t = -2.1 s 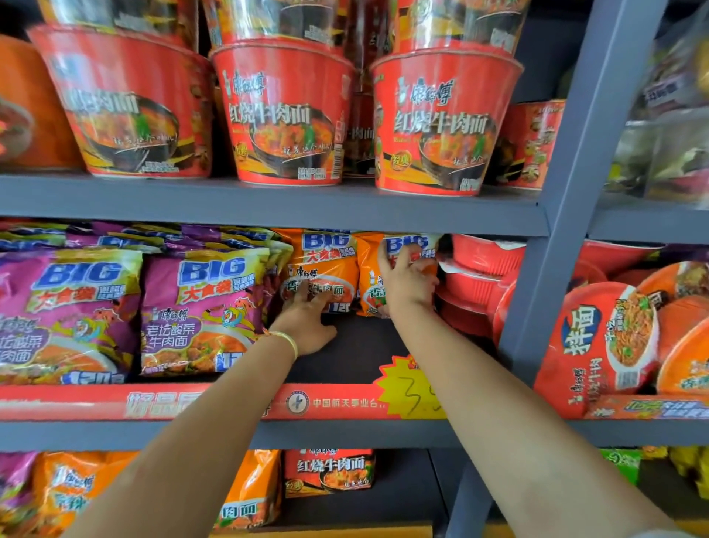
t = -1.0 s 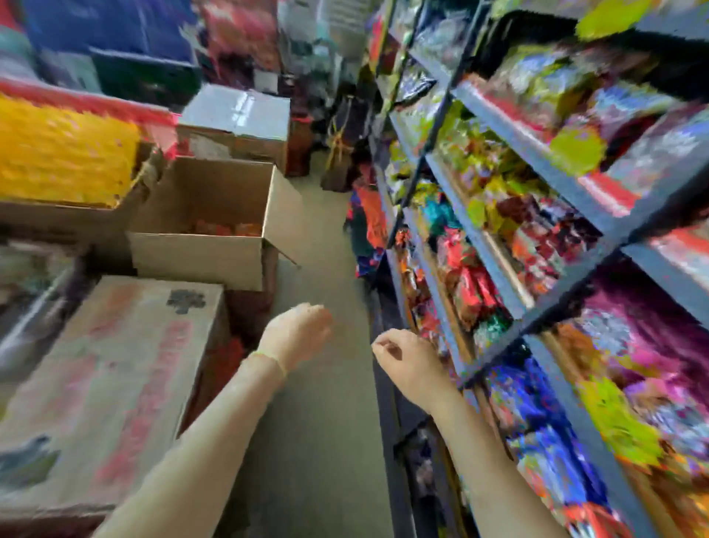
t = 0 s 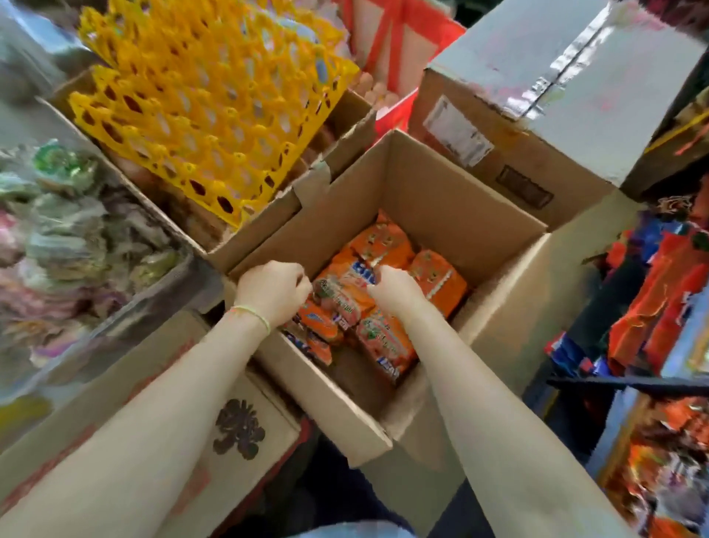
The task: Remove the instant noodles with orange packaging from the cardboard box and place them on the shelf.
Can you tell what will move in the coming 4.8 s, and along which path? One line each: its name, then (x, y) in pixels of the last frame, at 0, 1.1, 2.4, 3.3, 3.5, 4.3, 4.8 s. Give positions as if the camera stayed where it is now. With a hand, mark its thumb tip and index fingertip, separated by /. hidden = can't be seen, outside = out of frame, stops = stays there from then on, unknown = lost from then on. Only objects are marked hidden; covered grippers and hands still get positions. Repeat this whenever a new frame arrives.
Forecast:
left hand: (308, 276)/(296, 288) (294, 258)/(290, 271) outside unknown
right hand: (371, 284)/(379, 279) (309, 343)/(312, 293) outside unknown

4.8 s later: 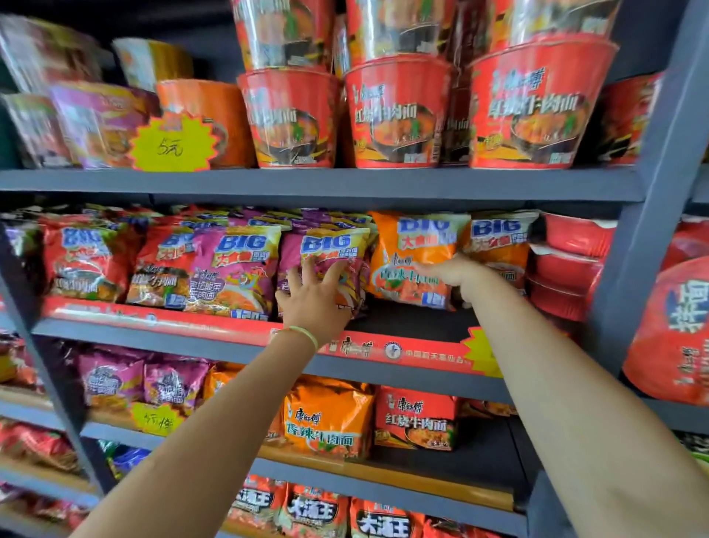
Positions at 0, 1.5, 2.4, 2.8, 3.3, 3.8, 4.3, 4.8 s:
left hand: (345, 305)/(342, 258) (166, 383)/(179, 382) outside unknown
right hand: (404, 260)/(435, 254) (233, 334)/(232, 338) outside outside outside outside unknown

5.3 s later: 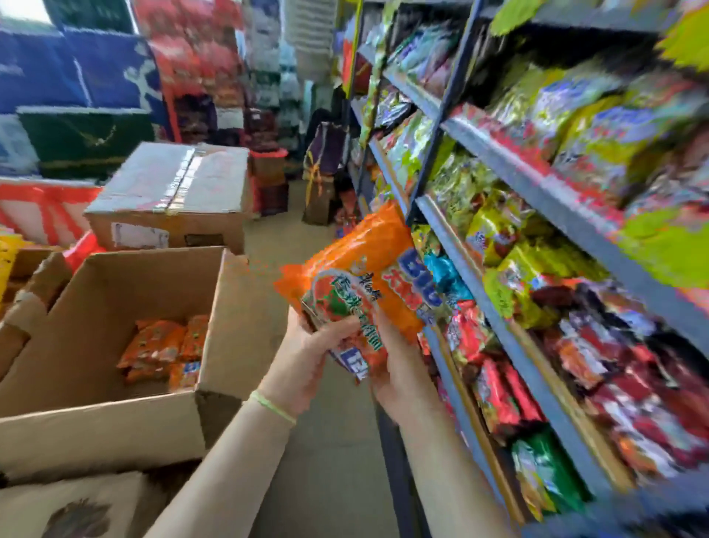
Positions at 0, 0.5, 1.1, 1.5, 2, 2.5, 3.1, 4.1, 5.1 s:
orange instant noodle packet: (360, 291) outside hidden hidden hidden hidden hidden hidden hidden
left hand: (355, 316)/(341, 287) outside/(567, 527) outside unknown
right hand: (366, 305)/(356, 305) outside/(612, 527) unknown

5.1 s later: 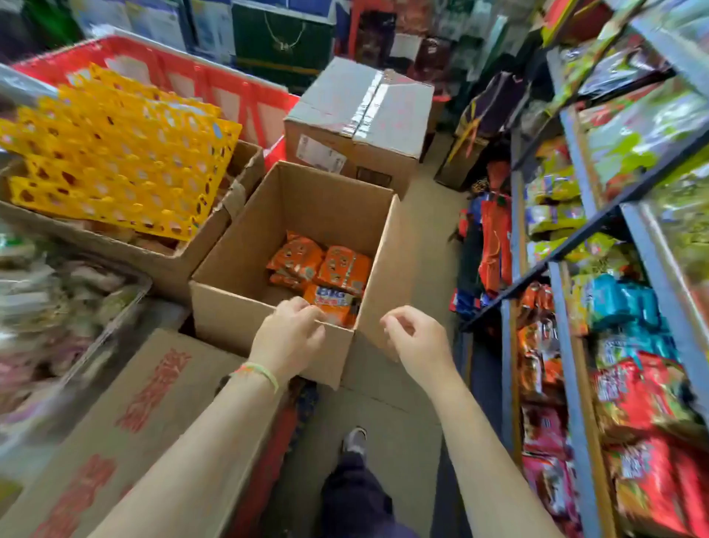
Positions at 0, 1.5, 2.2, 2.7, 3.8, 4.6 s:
orange instant noodle packet: (329, 304) (324, 316) (346, 231) (690, 460) hidden hidden
left hand: (324, 326)/(319, 327) (261, 277)/(257, 285) (359, 265)/(351, 223) (655, 440)/(601, 383) unknown
right hand: (386, 318)/(381, 330) (311, 317)/(299, 312) (350, 271)/(349, 226) (707, 501)/(635, 442) unknown

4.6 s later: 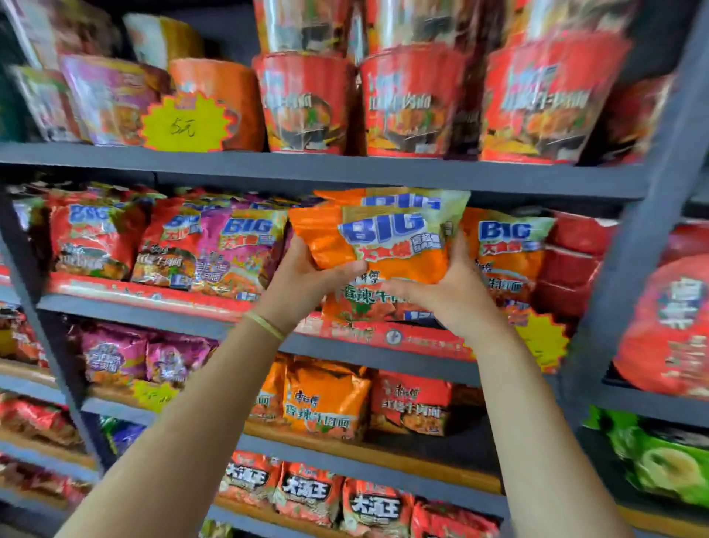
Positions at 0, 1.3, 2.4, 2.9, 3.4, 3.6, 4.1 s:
orange instant noodle packet: (374, 264) (402, 271) hidden hidden hidden hidden hidden
left hand: (361, 266)/(343, 248) (392, 305)/(380, 233) outside unknown
right hand: (379, 284)/(422, 228) (369, 286)/(388, 226) outside outside outside outside outside

